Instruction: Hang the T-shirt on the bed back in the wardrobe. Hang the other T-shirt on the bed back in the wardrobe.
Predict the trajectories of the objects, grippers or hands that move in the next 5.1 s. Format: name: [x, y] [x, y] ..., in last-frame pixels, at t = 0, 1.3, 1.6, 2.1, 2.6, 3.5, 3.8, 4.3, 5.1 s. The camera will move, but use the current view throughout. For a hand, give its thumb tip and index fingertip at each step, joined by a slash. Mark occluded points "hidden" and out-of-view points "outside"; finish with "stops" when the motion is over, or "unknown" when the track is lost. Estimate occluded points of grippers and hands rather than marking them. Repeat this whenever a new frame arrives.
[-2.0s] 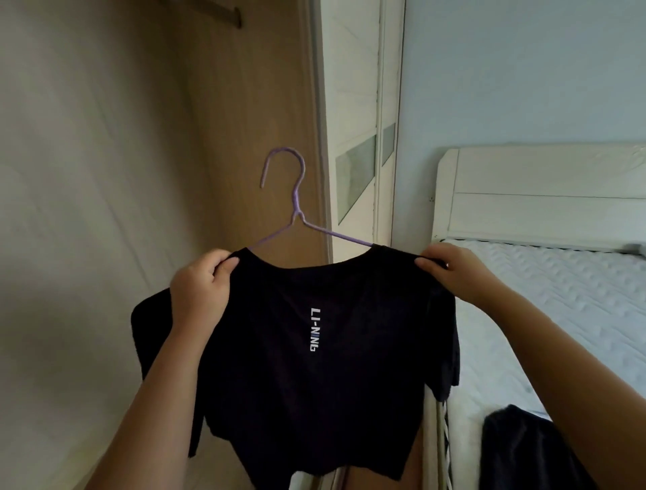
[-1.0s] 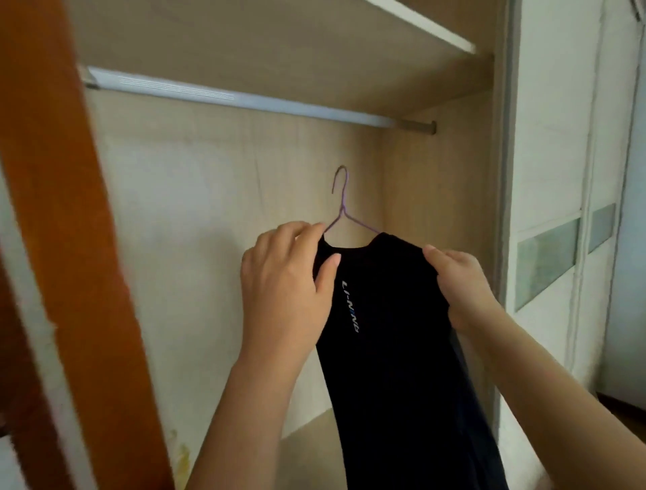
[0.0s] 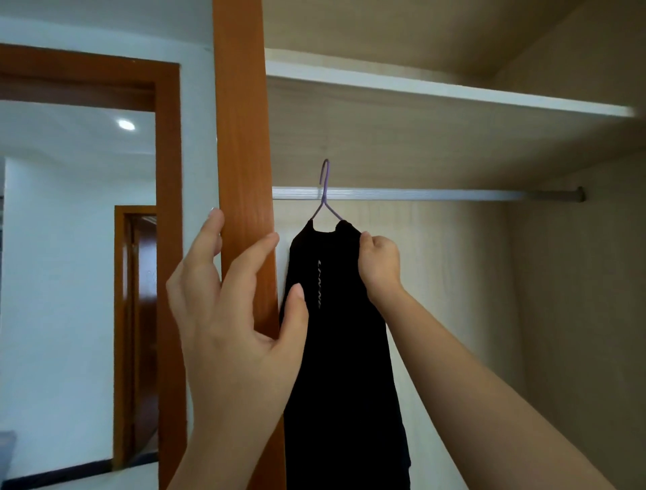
black T-shirt on purple hanger: [343, 349] [333, 427] [333, 427] hidden hidden hidden hidden hidden hidden
left hand: [305, 283]/[280, 229] outside outside unknown
right hand: [368, 234]/[368, 256] outside unknown

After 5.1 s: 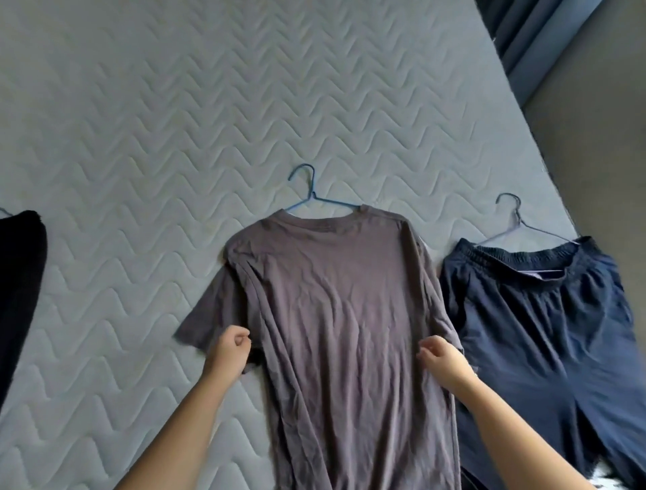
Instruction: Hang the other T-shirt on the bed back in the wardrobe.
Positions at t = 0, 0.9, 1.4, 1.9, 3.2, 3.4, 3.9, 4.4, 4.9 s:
gray-brown T-shirt on blue hanger: [343, 343] [332, 308] [332, 336] [353, 409] hidden hidden hidden hidden hidden
left hand: [245, 341]/[249, 336] [245, 252]/[235, 254] [209, 290]/[201, 307] [77, 368]/[85, 369] unknown
right hand: [420, 353]/[415, 350] [403, 245]/[405, 240] [414, 283]/[422, 266] [560, 252]/[565, 276] unknown

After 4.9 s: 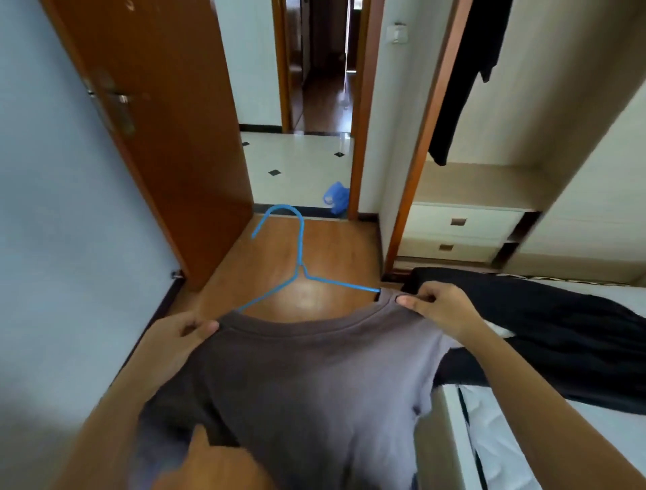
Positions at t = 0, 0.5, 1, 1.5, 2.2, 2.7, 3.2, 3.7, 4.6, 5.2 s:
gray-brown T-shirt on blue hanger: [318, 404] [307, 274] [368, 196] [415, 171] [514, 156] [531, 136] [541, 90] [539, 31] [506, 26] [523, 43]
left hand: [215, 320]/[213, 337] [259, 201]/[260, 210] [338, 132]/[338, 136] [409, 115]/[402, 123] [534, 84]/[528, 90] [556, 50]/[551, 55] outside outside outside outside
right hand: [395, 297]/[416, 311] [373, 204]/[381, 212] [426, 148]/[434, 155] [482, 146]/[483, 148] [605, 127]/[603, 141] [620, 77]/[610, 87] [588, 22]/[578, 35] outside outside [527, 7]/[525, 12]

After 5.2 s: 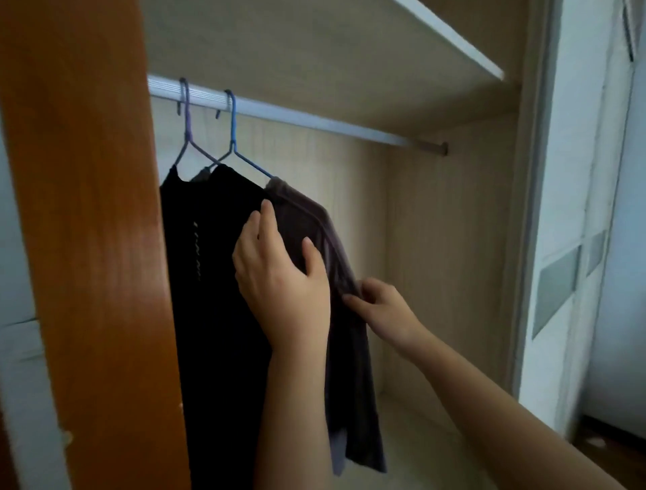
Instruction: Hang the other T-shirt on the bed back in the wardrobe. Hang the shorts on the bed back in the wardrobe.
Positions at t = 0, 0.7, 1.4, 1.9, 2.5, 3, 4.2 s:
gray-brown T-shirt on blue hanger: [348, 333] [356, 380] stops
left hand: [302, 238]/[263, 204] outside unknown

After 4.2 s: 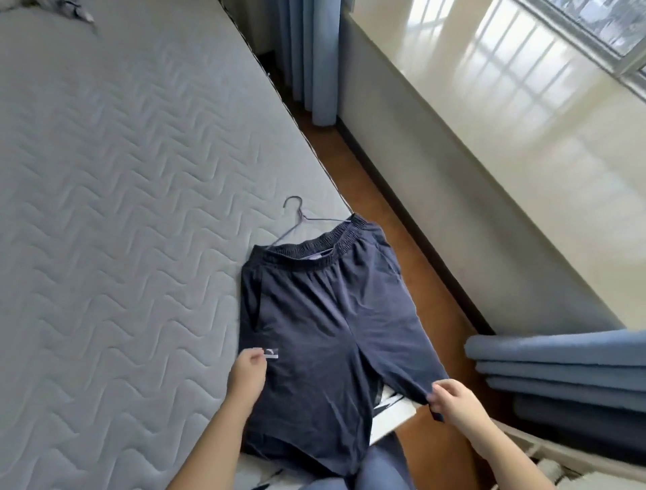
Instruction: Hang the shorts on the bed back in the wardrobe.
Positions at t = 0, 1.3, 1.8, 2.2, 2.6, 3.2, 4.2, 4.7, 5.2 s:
navy shorts on purple hanger: [328, 333] [337, 337] [366, 400] [377, 396] [318, 453] outside hidden hidden hidden
left hand: [261, 360]/[265, 353] [247, 280]/[246, 284] [268, 371]/[266, 375] [249, 419]/[252, 423] outside unknown
right hand: [434, 390]/[429, 393] [383, 257]/[387, 259] [441, 324]/[443, 325] [432, 291]/[435, 291] [309, 299]/[310, 300] outside unknown

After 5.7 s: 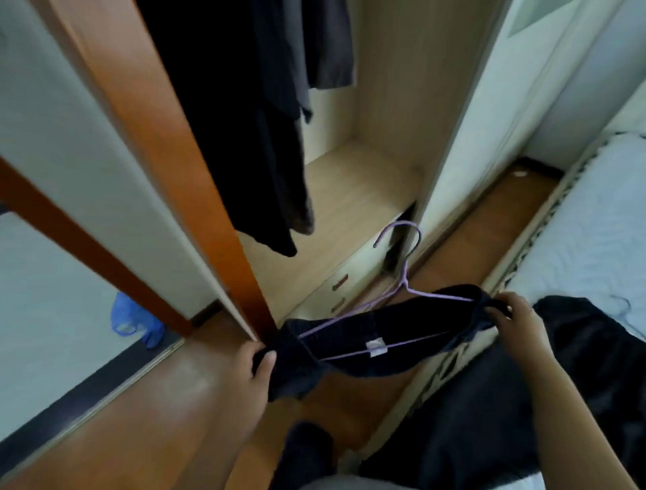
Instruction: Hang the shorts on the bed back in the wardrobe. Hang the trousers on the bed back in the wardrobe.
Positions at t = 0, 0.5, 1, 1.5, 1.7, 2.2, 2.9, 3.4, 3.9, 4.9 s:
navy shorts on purple hanger: [378, 354] [406, 318] [439, 194] [435, 70] [417, 36] outside outside outside outside hidden
left hand: [270, 346]/[271, 344] [347, 244]/[344, 246] [366, 106]/[359, 109] outside outside outside outside outside outside [450, 245]/[450, 246]
right hand: [487, 308]/[489, 305] [563, 327]/[568, 324] [535, 166]/[539, 166] [448, 23]/[442, 39] outside outside outside outside outside [588, 394]/[583, 406]

